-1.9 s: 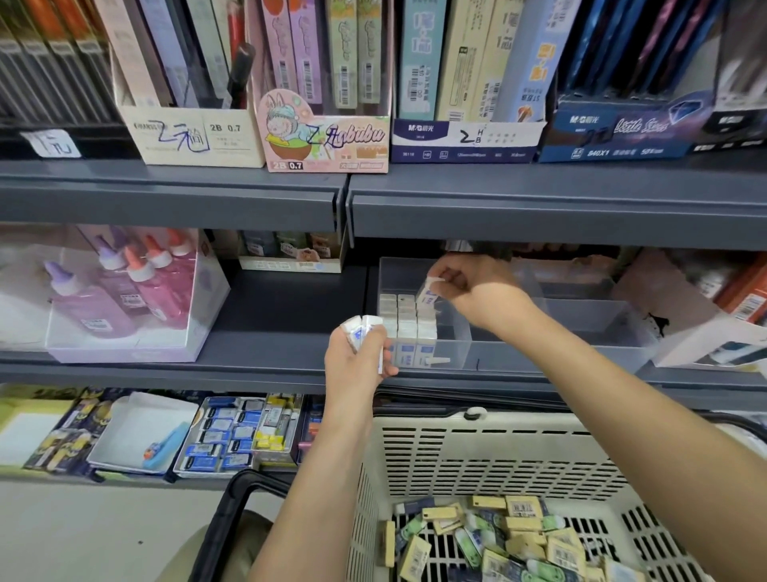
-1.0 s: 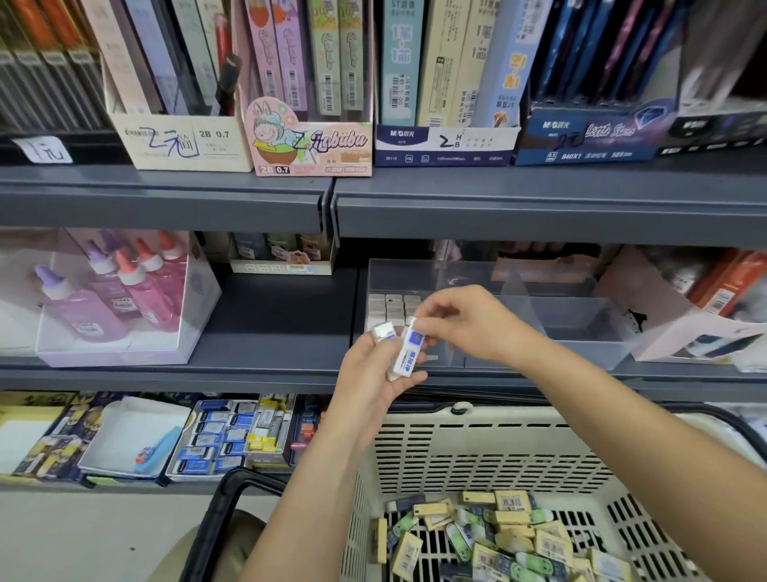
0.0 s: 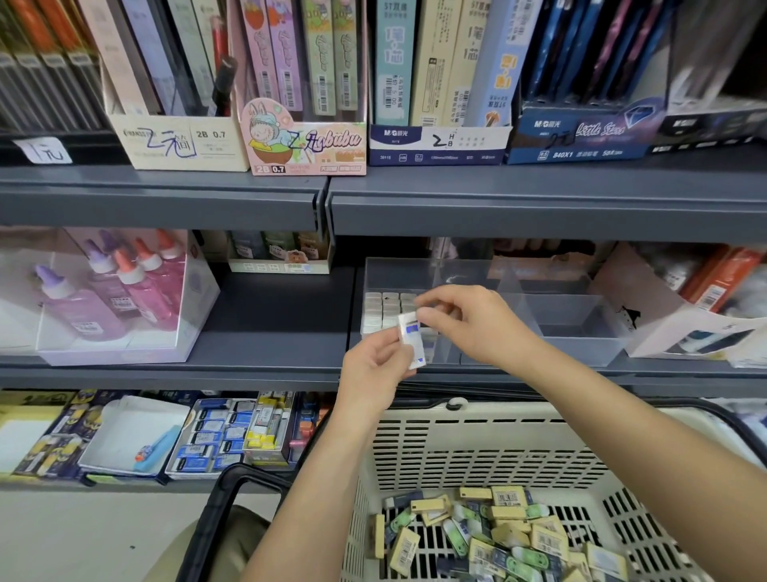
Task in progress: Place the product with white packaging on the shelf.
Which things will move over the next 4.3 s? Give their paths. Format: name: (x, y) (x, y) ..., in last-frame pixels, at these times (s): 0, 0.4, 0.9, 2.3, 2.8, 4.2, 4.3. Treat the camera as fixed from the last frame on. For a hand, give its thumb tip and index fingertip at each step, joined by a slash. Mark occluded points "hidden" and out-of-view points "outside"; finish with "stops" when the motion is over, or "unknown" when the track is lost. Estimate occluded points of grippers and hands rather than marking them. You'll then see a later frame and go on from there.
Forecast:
white eraser with blue label: (411, 340) (429, 348) (427, 335) (426, 344) stops
left hand: (412, 348)/(417, 326) (445, 355)/(437, 334) (396, 347)/(363, 315) (488, 525)/(485, 515) outside/(532, 558) (531, 545)/(528, 544) (524, 539)/(519, 533)
right hand: (416, 308)/(411, 307) (435, 335)/(442, 335) (428, 313)/(419, 311) (547, 543)/(541, 512) (557, 579)/(548, 569) (553, 558)/(551, 554) (567, 557)/(566, 563)

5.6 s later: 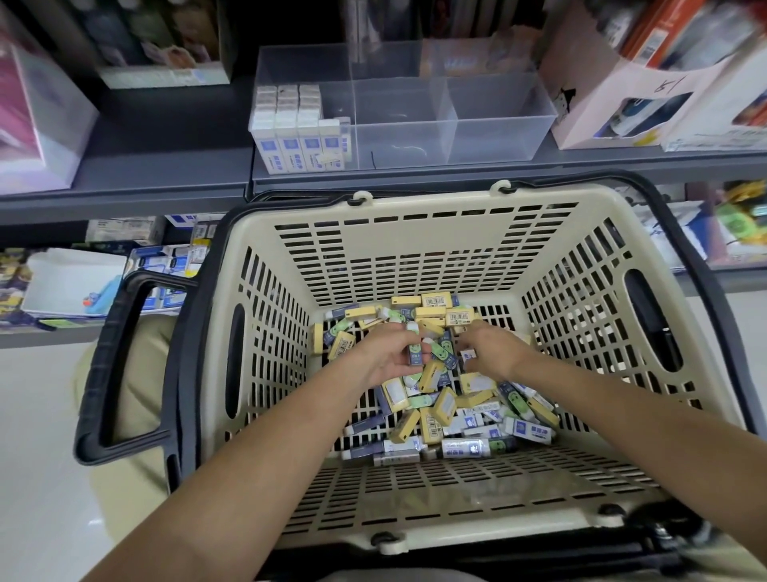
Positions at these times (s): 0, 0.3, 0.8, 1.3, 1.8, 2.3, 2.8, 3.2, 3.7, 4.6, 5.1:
left hand: (422, 340)/(431, 336) (420, 342)/(430, 332) (453, 316)/(448, 314) (451, 335)/(454, 334) (447, 342)/(442, 343) (454, 339)/(449, 334) (442, 361)/(439, 349) (440, 372)/(427, 356) (464, 365)/(462, 371) (444, 374)/(420, 353) (438, 373)/(416, 355)
right hand: (466, 363)/(458, 346) (468, 309)/(467, 307) (454, 333)/(451, 323) (495, 375)/(502, 363) (492, 413)/(497, 398) (465, 354)/(467, 361) (492, 433)/(480, 422) (497, 433)/(491, 429) (454, 364)/(453, 349) (478, 423)/(468, 412) (478, 430)/(468, 421)

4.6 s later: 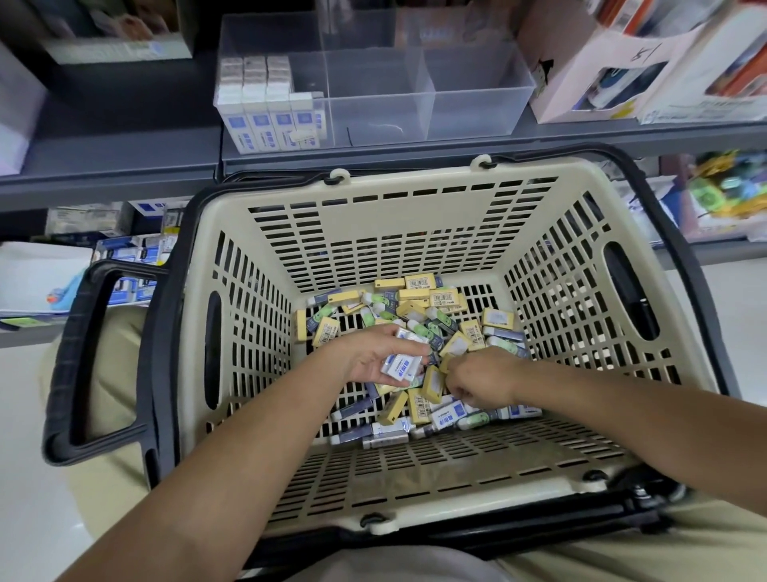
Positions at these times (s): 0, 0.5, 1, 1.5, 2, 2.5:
white eraser with blue label: hidden hidden hidden hidden (423, 285) (331, 161)
white eraser with blue label: hidden hidden hidden hidden (406, 281) (305, 151)
left hand: (430, 354)/(405, 336) (424, 354)/(402, 337) (436, 379)/(428, 359) (424, 364)/(404, 338) (433, 296)/(429, 281) (328, 161)/(321, 133)
right hand: (465, 401)/(455, 391) (465, 407)/(455, 399) (442, 353)/(445, 350) (461, 409)/(463, 402) (425, 298)/(426, 281) (374, 158)/(370, 155)

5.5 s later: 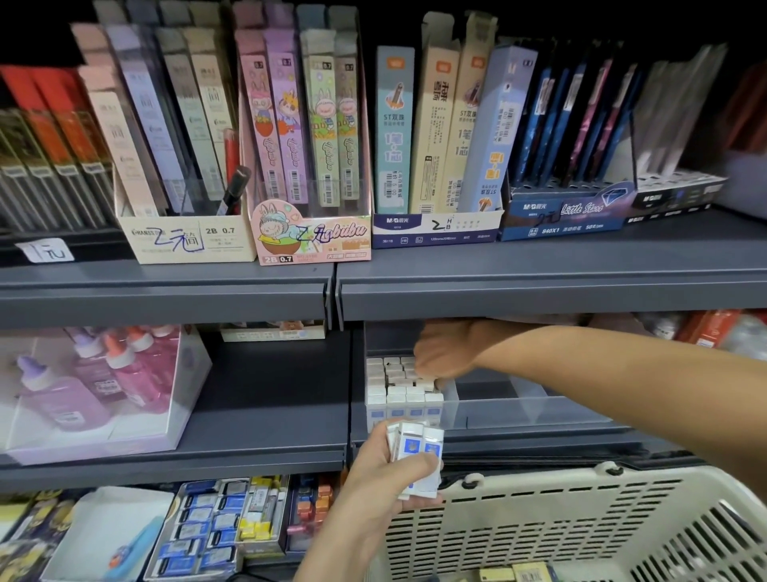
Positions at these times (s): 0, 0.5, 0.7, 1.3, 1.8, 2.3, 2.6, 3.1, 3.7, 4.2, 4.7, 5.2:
white eraser with blue label: (429, 461) (432, 461) (432, 461) (432, 460) (428, 437) (436, 417) (451, 414) (431, 382) hidden hidden (433, 389) (433, 389)
white eraser with blue label: (410, 451) (411, 451) (411, 449) (410, 451) (407, 432) (398, 422) (418, 417) (387, 415) (425, 418) (432, 406) (430, 374) (431, 379)
white eraser with blue label: hidden hidden hidden hidden hidden hidden (397, 413) (369, 417) (395, 422) stops
left hand: (438, 466)/(427, 436) (436, 470)/(426, 435) (435, 469)/(427, 433) (435, 467)/(427, 434) (435, 440)/(425, 416) (439, 428)/(433, 407) (439, 424)/(417, 394) (411, 419)/(388, 397) (428, 425)/(424, 406) (426, 421)/(412, 402) stops

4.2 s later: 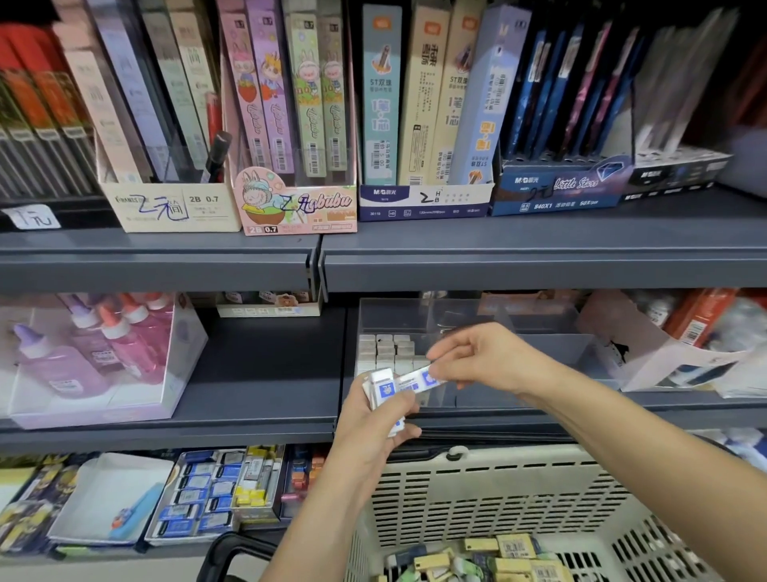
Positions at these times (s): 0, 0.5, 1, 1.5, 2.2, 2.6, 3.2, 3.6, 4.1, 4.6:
white eraser with blue label: (419, 380) (421, 351) stops
white eraser with blue label: (385, 394) (380, 396) (381, 396) (393, 397) (418, 384) (436, 340) (420, 346) stops
white eraser with blue label: hidden (363, 395) (365, 395) (375, 395) (376, 399) (371, 396) (372, 398) (387, 415) (421, 383) (433, 321)
white eraser with blue label: hidden hidden hidden hidden hidden hidden hidden (401, 415) (394, 399) (382, 389)
left hand: (413, 395)/(400, 376) (407, 395)/(395, 380) (409, 394)/(397, 379) (426, 398)/(410, 377) (415, 395)/(400, 375) (404, 386)/(392, 374) (405, 390)/(396, 377) (406, 395)/(413, 382) (402, 389)/(410, 384) (396, 380)/(402, 374)
right hand: (426, 366)/(425, 357) (419, 344)/(416, 341) (424, 345)/(417, 346) (385, 379)/(388, 380) (404, 365)/(408, 361) (421, 322)/(442, 320) (414, 336)/(415, 346) (407, 350)/(403, 354) (421, 356)/(423, 361) (441, 306)/(440, 306)

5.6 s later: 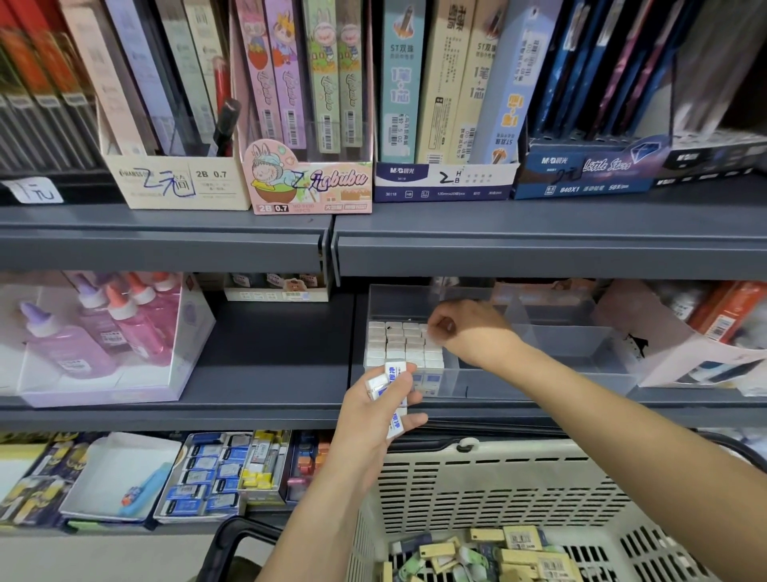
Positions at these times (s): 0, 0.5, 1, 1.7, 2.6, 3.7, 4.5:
white eraser with blue label: (397, 382) (414, 381) (435, 382) (459, 339) (448, 342) hidden (450, 367)
white eraser with blue label: (386, 406) (391, 410) (394, 416) (392, 413) (392, 408) (428, 382) (453, 329)
left hand: (411, 375)/(416, 369) (410, 372)/(421, 373) (426, 382)/(435, 390) (422, 381)/(431, 384) (393, 377)/(421, 373) (440, 396)/(434, 372) (399, 380)/(375, 345)
right hand: (430, 324)/(427, 327) (412, 356)/(412, 365) (438, 390)/(425, 362) (450, 336)/(448, 318) (434, 343)/(446, 331) (434, 366)/(433, 360) (453, 330)/(445, 312)

